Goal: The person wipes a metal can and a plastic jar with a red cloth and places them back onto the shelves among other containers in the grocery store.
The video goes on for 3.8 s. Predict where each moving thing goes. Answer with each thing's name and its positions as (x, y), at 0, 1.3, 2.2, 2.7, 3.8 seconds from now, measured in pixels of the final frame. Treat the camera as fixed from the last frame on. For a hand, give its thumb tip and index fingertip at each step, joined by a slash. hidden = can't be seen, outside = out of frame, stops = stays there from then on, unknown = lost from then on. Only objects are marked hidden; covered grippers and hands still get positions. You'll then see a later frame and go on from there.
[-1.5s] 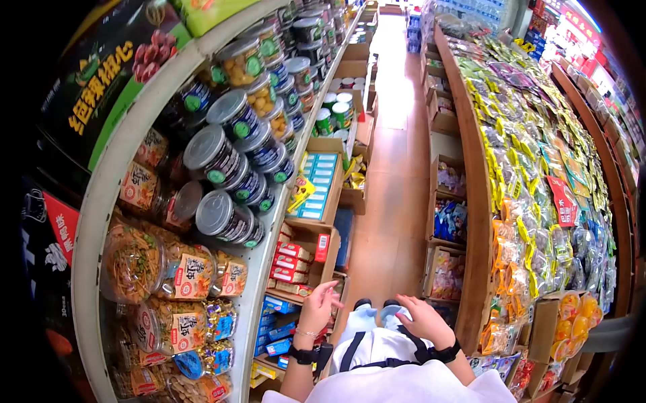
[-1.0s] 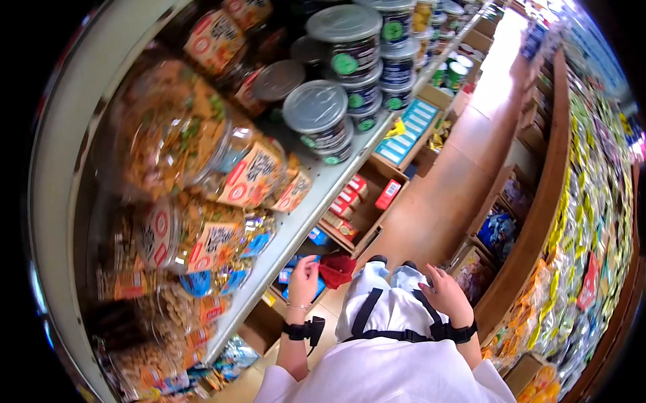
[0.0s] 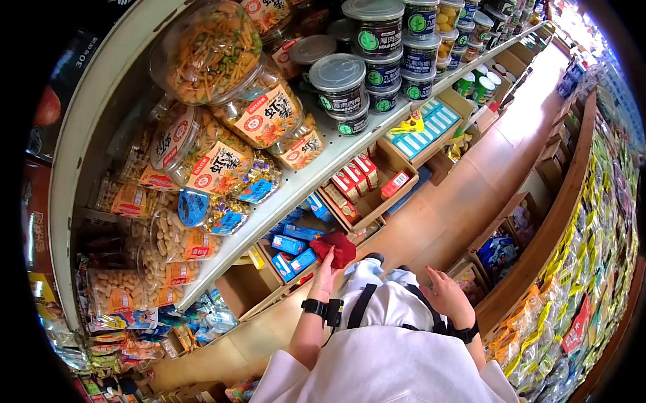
red cloth: (334, 249) (458, 260) (495, 229) (492, 190) (511, 160)
left hand: (330, 249)/(332, 245) (430, 250)/(437, 247) (484, 220)/(485, 221) (486, 189)/(486, 189) (495, 157)/(492, 157)
right hand: (422, 289)/(429, 268) (482, 261)/(471, 249) (512, 235)/(505, 227) (501, 193)/(493, 186) (529, 155)/(512, 151)

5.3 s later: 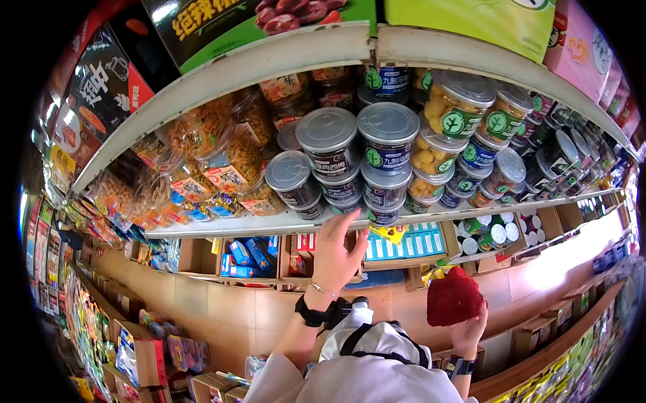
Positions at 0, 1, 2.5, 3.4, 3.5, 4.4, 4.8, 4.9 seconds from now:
red cloth: (453, 297) (464, 316) (436, 272) (444, 288) (444, 284) (446, 290) (431, 270) (434, 268)
blue-label plastic jar of dark plums: (388, 136) (376, 151) (434, 303) (413, 295) (417, 298) (419, 282) (437, 296) (434, 295)
left hand: (363, 233)/(356, 212) (409, 179)/(378, 159) (425, 333)/(431, 272) (427, 303)/(402, 263) (430, 307)/(409, 268) (432, 301)/(408, 259) (438, 314)/(425, 274) (436, 309)/(423, 271)
right hand: (484, 301)/(471, 286) (485, 326)/(478, 309) (459, 292)/(435, 282) (452, 299)/(438, 285) (453, 299)/(434, 286) (457, 303)/(439, 286) (462, 295)/(442, 279) (463, 295)/(444, 278)

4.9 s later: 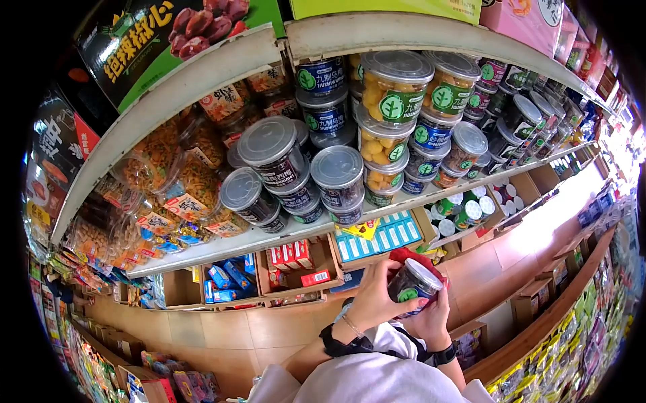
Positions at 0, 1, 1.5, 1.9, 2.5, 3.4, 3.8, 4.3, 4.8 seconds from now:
red cloth: (409, 258) (429, 263) (390, 264) (430, 288) (430, 282) (414, 296) (434, 304) (440, 300) (445, 305)
blue-label plastic jar of dark plums: (414, 285) (412, 285) (415, 282) (400, 278) (397, 278) (388, 267) (350, 244) (349, 244) (363, 248)
left hand: (418, 300)/(397, 264) (421, 310)/(399, 270) (420, 305)/(406, 260) (415, 300)/(387, 246) (407, 303)/(389, 249) (401, 289)/(375, 249) (360, 257)/(340, 232) (357, 257)/(333, 238) (356, 199)/(325, 172)
right hand: (445, 279)/(421, 266) (448, 281)/(429, 265) (431, 279)/(413, 270) (451, 274)/(425, 262) (453, 273)/(428, 261) (442, 280)/(418, 273) (466, 300)/(445, 288) (461, 301)/(447, 289) (462, 307)/(448, 295)

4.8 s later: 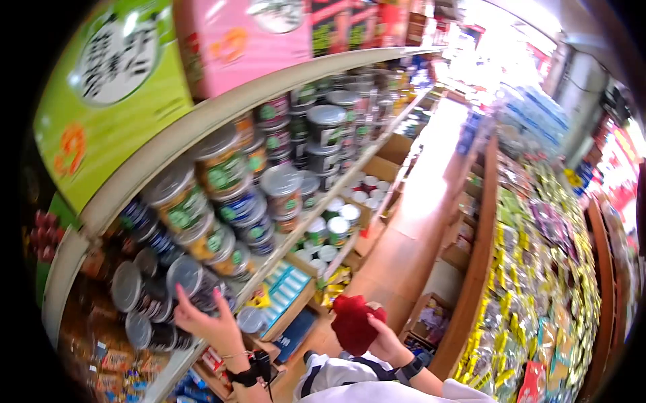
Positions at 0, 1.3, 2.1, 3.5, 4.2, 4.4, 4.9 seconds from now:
red cloth: (355, 322) (332, 313) (337, 312) (340, 303) (388, 308) (400, 313) (399, 315)
blue-label plastic jar of dark plums: (194, 283) (297, 316) (303, 313) (319, 323) (356, 308) (368, 307) (371, 304)
left hand: (212, 294)/(177, 288) (322, 333)/(287, 321) (319, 332)/(289, 308) (342, 345)/(308, 312) (377, 331)/(345, 301) (383, 329)/(356, 295) (369, 319)/(354, 292)
right hand: (370, 315)/(354, 312) (335, 321)/(320, 315) (344, 306)/(331, 297) (349, 303)/(332, 298) (397, 310)/(386, 300) (410, 312)/(397, 302) (410, 310)/(399, 297)

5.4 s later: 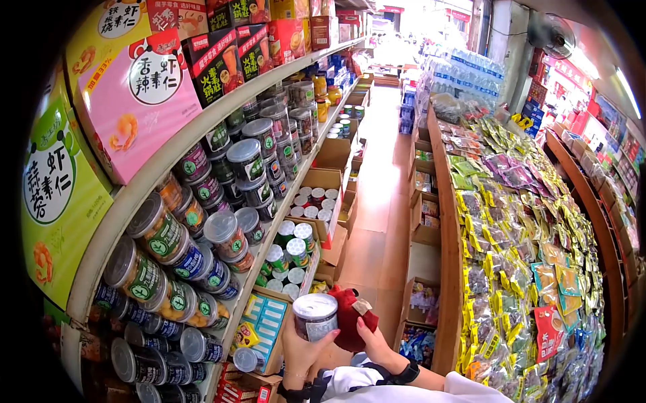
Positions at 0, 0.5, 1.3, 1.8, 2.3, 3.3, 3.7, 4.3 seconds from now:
red cloth: (353, 317) (360, 316) (342, 310) (341, 314) (342, 316) (349, 327) (332, 312) (352, 325)
blue-label plastic jar of dark plums: (316, 316) (333, 320) (334, 332) (338, 339) (324, 336) (311, 321) (343, 334) (316, 332)
left hand: (339, 334)/(310, 308) (346, 342)/(294, 302) (349, 348)/(321, 315) (350, 356)/(328, 323) (336, 349)/(319, 328) (337, 333)/(297, 315) (359, 352)/(326, 318) (341, 343)/(304, 319)
right hand: (359, 318)/(347, 311) (364, 307)/(348, 303) (354, 316)/(341, 308) (348, 315)/(343, 321) (357, 313)/(344, 317) (358, 314)/(341, 310) (356, 310)/(336, 314) (361, 302)/(346, 306)

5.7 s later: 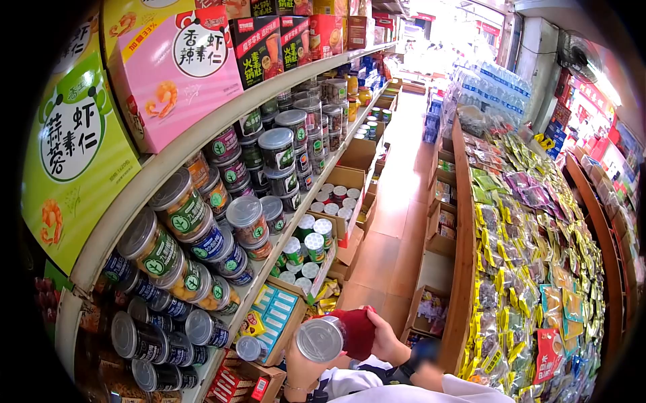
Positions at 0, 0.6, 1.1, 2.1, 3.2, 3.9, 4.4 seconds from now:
red cloth: (355, 331) (355, 335) (372, 329) (365, 339) (365, 331) (330, 326) (343, 324)
blue-label plastic jar of dark plums: (321, 339) (320, 341) (281, 364) (241, 347) stops
blue-label plastic jar of dark plums: (207, 329) (207, 329) (207, 329) (207, 329) (218, 343) (292, 331) (312, 330)
left hand: (345, 355)/(310, 324) (344, 355)/(305, 324) (303, 371)/(272, 357) (254, 361)/(228, 369) (235, 340)/(211, 349) (318, 346)/(279, 328) (331, 344)/(297, 326)
right hand: (368, 308)/(353, 311) (365, 310)/(348, 316) (385, 310)/(373, 313) (380, 316)/(369, 320) (377, 314)/(358, 319) (340, 338)/(324, 333) (350, 320)/(333, 326)

